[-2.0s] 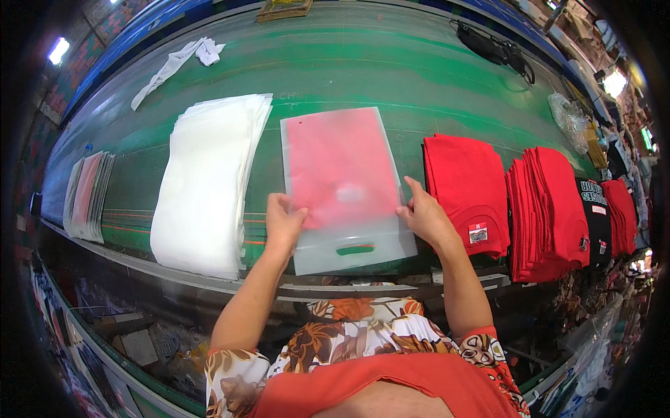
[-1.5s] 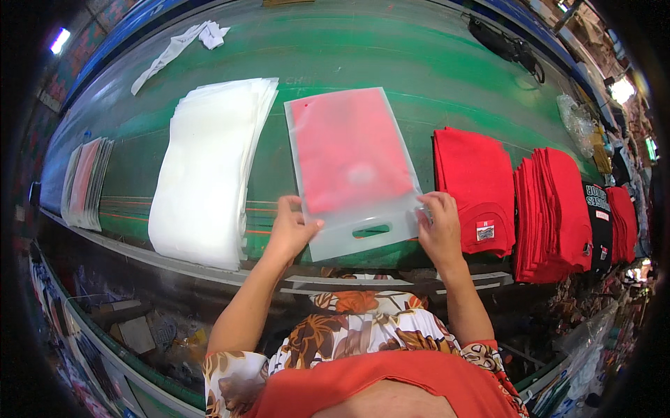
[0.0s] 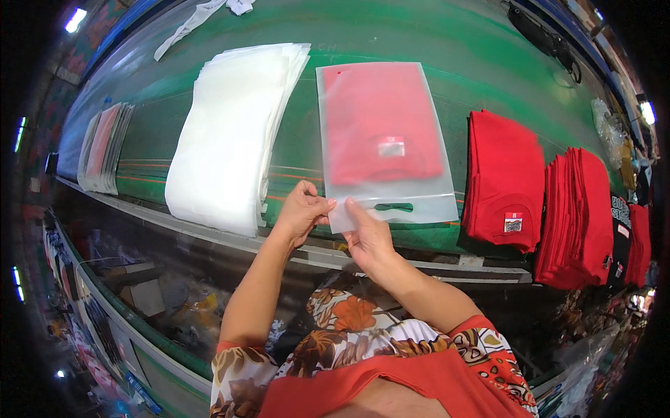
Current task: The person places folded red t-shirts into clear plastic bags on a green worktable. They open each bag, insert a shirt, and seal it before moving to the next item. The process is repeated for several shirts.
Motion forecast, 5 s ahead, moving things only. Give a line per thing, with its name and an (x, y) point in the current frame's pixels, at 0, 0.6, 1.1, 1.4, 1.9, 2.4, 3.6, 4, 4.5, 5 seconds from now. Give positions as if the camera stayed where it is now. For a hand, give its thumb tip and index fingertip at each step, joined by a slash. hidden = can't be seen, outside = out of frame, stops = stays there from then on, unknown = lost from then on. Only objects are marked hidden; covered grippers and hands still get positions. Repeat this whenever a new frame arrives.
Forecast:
left hand: (332, 198)/(316, 191) (341, 204)/(323, 191) (342, 207)/(325, 195) (341, 206)/(326, 196) (343, 203)/(322, 188) (346, 203)/(323, 192) (343, 207)/(326, 191) (356, 203)/(336, 186) (357, 204)/(337, 186) (360, 208)/(350, 186)
right hand: (351, 201)/(350, 198) (358, 201)/(358, 199) (354, 205)/(356, 204) (355, 205)/(356, 204) (353, 201)/(353, 201) (355, 203)/(354, 202) (377, 202)/(375, 204) (376, 201)/(379, 204) (373, 200)/(373, 205) (372, 204)/(372, 209)

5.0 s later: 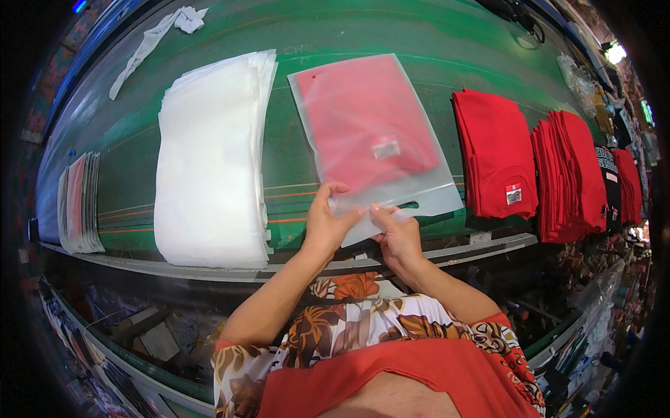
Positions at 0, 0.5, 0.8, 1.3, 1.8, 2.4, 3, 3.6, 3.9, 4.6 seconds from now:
right hand: (375, 207)/(376, 212) (385, 201)/(386, 208) (379, 203)/(381, 208) (377, 204)/(380, 207) (383, 203)/(383, 208) (394, 201)/(394, 203) (404, 197)/(404, 197) (409, 199)/(409, 198) (407, 200)/(408, 199) (416, 199)/(417, 194)

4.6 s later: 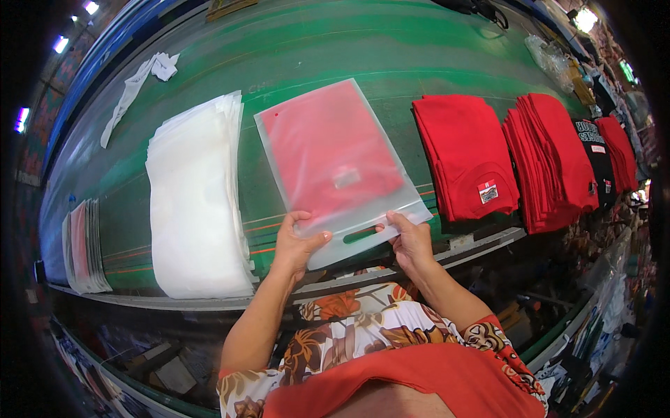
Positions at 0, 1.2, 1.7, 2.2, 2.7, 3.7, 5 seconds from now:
red t-shirt in clear plastic bag: (337, 170) (338, 171) (338, 171) (339, 171) (337, 172) (333, 157) (331, 163)
left hand: (331, 235)/(311, 216) (329, 236)/(309, 217) (329, 235)/(308, 217) (328, 236)/(307, 217) (330, 237)/(311, 218) (319, 214)/(299, 191) (344, 263)/(340, 231)
right hand: (389, 214)/(391, 209) (400, 210)/(400, 206) (398, 209)/(399, 205) (402, 207)/(402, 205) (411, 203)/(411, 206) (407, 184)/(405, 187) (361, 244)/(351, 222)

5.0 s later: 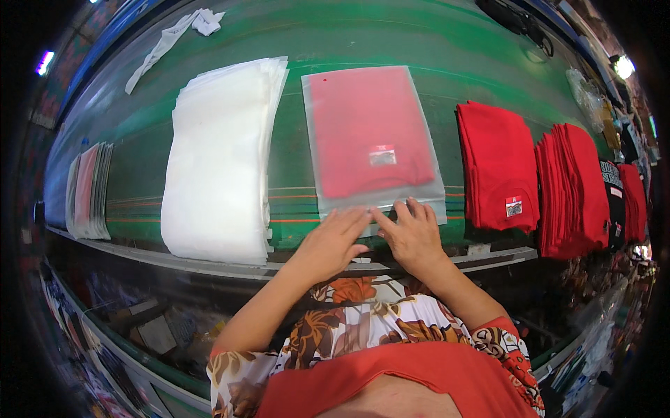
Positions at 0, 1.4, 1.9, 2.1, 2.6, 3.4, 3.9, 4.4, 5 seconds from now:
red t-shirt in clear plastic bag: (372, 146) (374, 147) (375, 150) (372, 150) (372, 148) (372, 147) (373, 147) (388, 149) (382, 182)
left hand: (365, 249)/(367, 216) (363, 255)/(354, 214) (380, 248)/(350, 213) (377, 247)/(349, 210) (370, 245)/(343, 211) (322, 175)/(302, 165) (333, 172)/(326, 167) (351, 170)/(364, 162) (349, 166)/(332, 130)
right hand: (385, 233)/(379, 209) (368, 234)/(366, 208) (386, 233)/(395, 205) (415, 223)/(429, 199) (422, 219)/(433, 196) (440, 173)/(454, 151) (428, 169)/(435, 152) (452, 170)/(432, 156) (423, 186)/(435, 152)

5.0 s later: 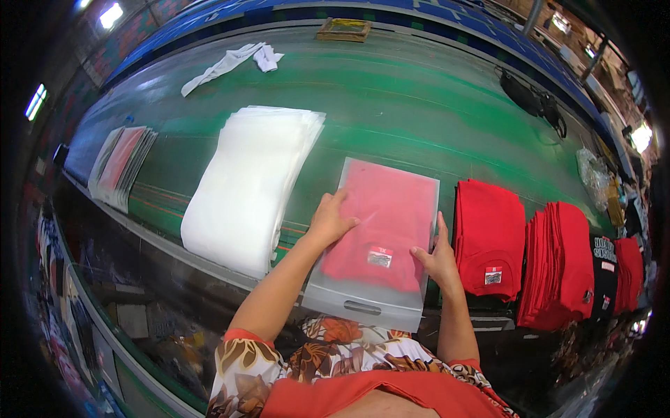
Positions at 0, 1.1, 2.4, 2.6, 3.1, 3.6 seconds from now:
red t-shirt in clear plastic bag: (379, 238) (175, 250) (110, 182) (111, 173) (112, 164) (118, 163)
left hand: (354, 219)/(347, 186) (158, 257)/(153, 218) (106, 178)/(109, 166) (110, 168)/(113, 153) (110, 160)/(116, 148) (115, 164)/(119, 151)
right hand: (414, 248)/(430, 220) (210, 254)/(211, 212) (116, 190)/(126, 165) (118, 183)/(123, 159) (115, 170)/(124, 150) (123, 175)/(129, 160)

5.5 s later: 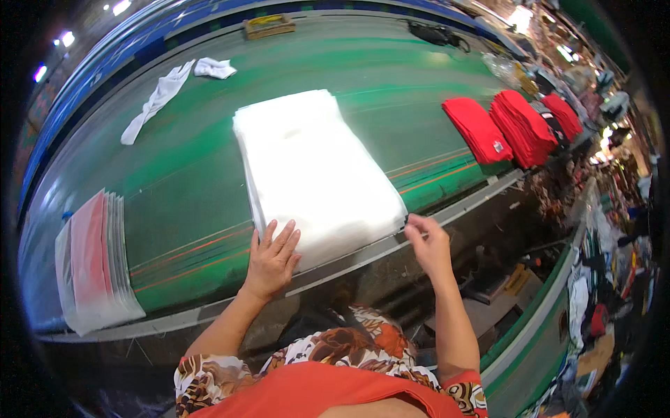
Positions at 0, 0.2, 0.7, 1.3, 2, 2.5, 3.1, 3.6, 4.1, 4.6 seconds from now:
empty clear plastic bag: (314, 178) (306, 178) (322, 168) (397, 150) (410, 143) (413, 139) (419, 133) (430, 118) stops
left hand: (295, 256)/(294, 232) (291, 257)/(283, 237) (291, 258)/(281, 242) (281, 251)/(279, 238) (418, 202)/(404, 184) (422, 201)/(410, 182) (407, 199)/(398, 184) (457, 145)/(455, 139) (432, 107)/(427, 100) (450, 92)/(446, 102)
right hand: (405, 235)/(408, 223) (385, 195)/(393, 187) (403, 173)/(404, 173) (448, 156)/(449, 149) (454, 160)/(452, 156) (458, 156)/(457, 153) (457, 161)/(456, 154) (493, 152)/(494, 142) (490, 159)/(491, 148) (492, 159)/(493, 148)

